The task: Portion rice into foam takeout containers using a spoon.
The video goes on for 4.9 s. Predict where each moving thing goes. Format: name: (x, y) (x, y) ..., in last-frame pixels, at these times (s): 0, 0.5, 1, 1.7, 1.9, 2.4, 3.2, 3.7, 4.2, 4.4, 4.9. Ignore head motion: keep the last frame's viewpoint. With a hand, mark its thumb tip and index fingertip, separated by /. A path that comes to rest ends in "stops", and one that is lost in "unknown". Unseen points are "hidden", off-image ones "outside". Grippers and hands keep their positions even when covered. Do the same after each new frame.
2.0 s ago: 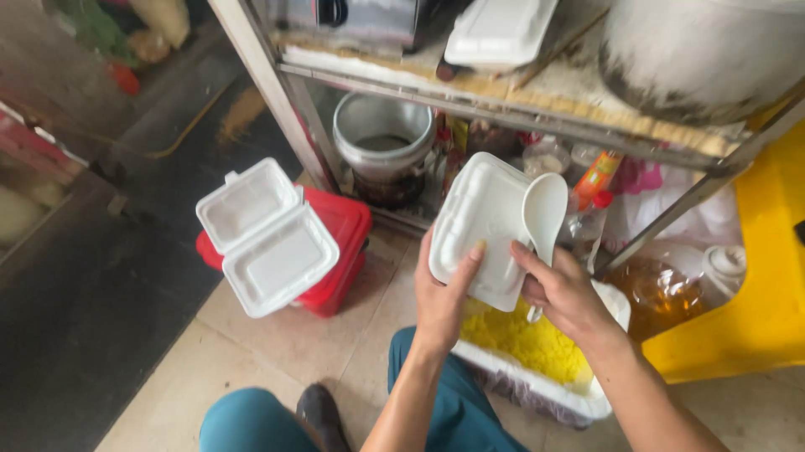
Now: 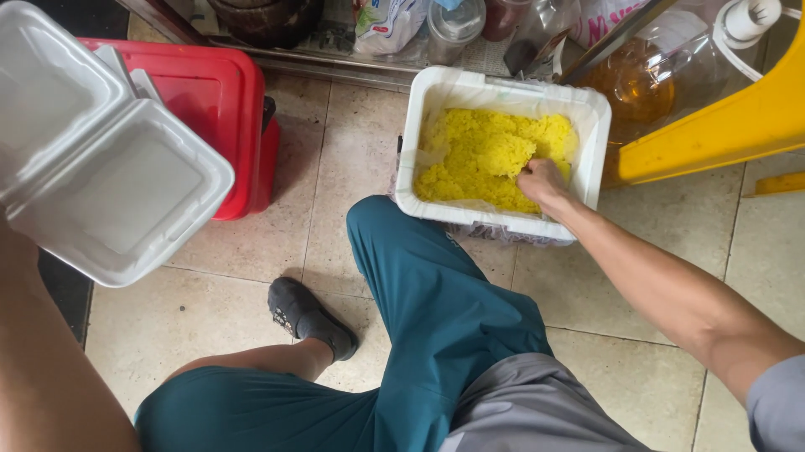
white plastic rice spoon: (516, 161) (497, 142) (494, 146) (503, 178) (494, 185) (476, 181) (489, 179) (472, 186) (470, 181) (503, 152) (470, 109)
white foam takeout container: hidden (306, 234) (473, 208) (391, 246) (395, 251) (384, 254) (391, 248) (389, 244) (386, 241) (399, 226) (450, 198)
right hand: (522, 183)/(517, 182) (512, 161)/(518, 165) (525, 158)/(517, 150) (517, 177)/(511, 175) (503, 188)/(498, 189) (491, 179)/(483, 180) (497, 182)/(495, 181) (484, 186)/(477, 182) (481, 183)/(475, 181) (514, 158)/(506, 158) (514, 140)/(485, 96)

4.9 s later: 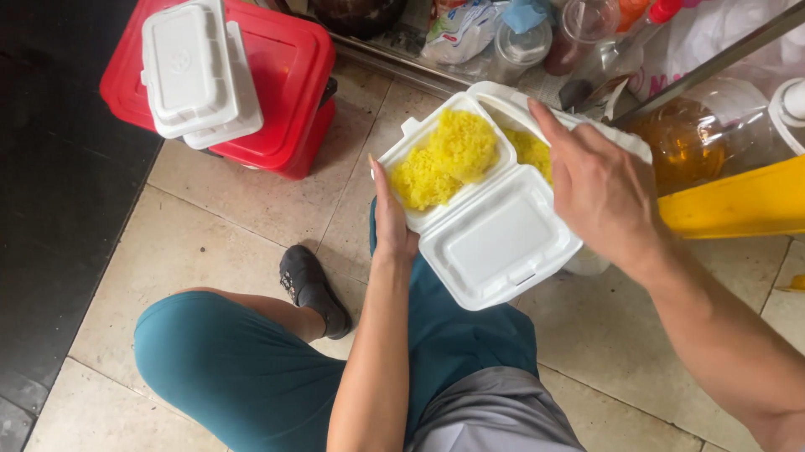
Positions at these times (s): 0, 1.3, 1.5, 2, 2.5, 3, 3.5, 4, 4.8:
white plastic rice spoon: (518, 117) (497, 192) (496, 192) (586, 159) (488, 159) hidden hidden hidden (405, 189)
white foam takeout container: (196, 72) (196, 72) (196, 72) (196, 72) (196, 72) (196, 72) (196, 72) (196, 72) (232, 88)
white foam takeout container: (475, 201) (489, 187) (491, 176) (454, 190) (494, 195) (482, 170) (455, 131) (307, 145) (154, 61)
red plastic bin lid: (219, 80) (219, 80) (219, 80) (219, 80) (219, 80) (219, 80) (219, 80) (219, 80) (267, 86)
left hand: (374, 164)/(412, 154) (420, 160)/(427, 157) (446, 162)/(427, 159) (365, 170)/(377, 165) (456, 175)/(439, 155) (346, 158)/(392, 135) (348, 182)/(373, 126) (265, 169)/(272, 131) (130, 57)/(163, 58)
right hand: (552, 157)/(536, 108) (507, 221)/(493, 214) (512, 217)/(496, 211) (596, 197)/(594, 162) (536, 195)/(499, 149) (546, 226)/(552, 184) (496, 128)/(475, 78) (323, 116)/(324, 71) (291, 94)/(311, 86)

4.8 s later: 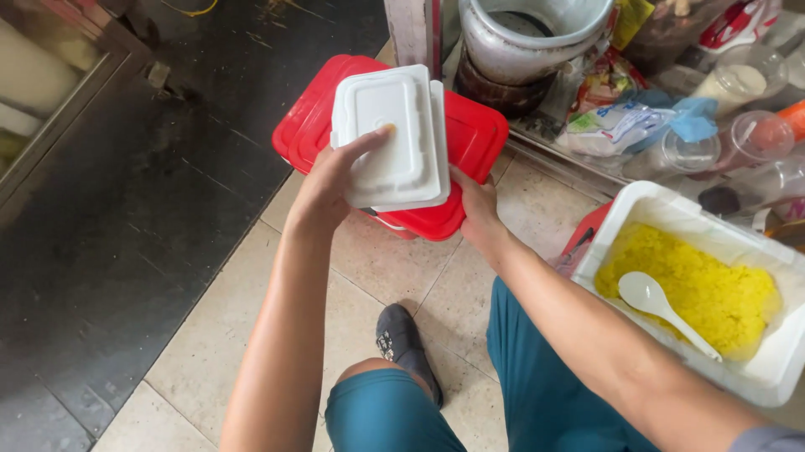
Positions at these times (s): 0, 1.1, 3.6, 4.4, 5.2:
white foam takeout container: (400, 153) (755, 331) hidden hidden hidden
white foam takeout container: (384, 132) outside hidden hidden hidden
red plastic bin lid: (409, 151) (663, 265) outside stops
left hand: (381, 130)/(378, 127) outside/(713, 301) unknown
right hand: (452, 167)/(463, 159) (786, 311)/(779, 297) unknown

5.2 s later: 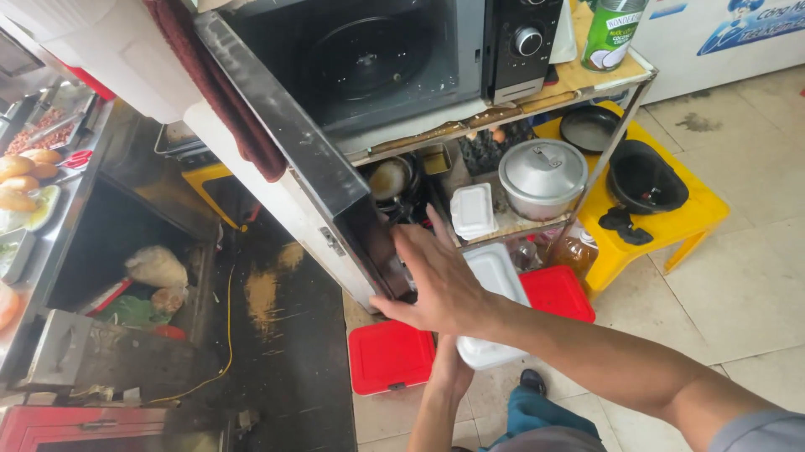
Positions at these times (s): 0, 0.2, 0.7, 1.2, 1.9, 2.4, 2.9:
white foam takeout container: (491, 314) (459, 272) (338, 139) (337, 116) outside outside outside
white foam takeout container: (493, 299) (458, 259) (385, 69) (348, 32) (354, 20) (354, 20) hidden
black microwave door: (302, 157) (173, 204) (173, 204) (173, 204) (173, 204) (334, 83) (397, 9)
left hand: (451, 311)/(467, 297) (436, 276)/(436, 254) (315, 129)/(317, 130) (318, 109)/(313, 123) (129, 271)/(138, 238) (450, 169)/(412, 112) outside
right hand: (383, 303)/(393, 226) (438, 255)/(458, 184) (412, 63)/(403, 71) (377, 36)/(387, 25) outside outside outside

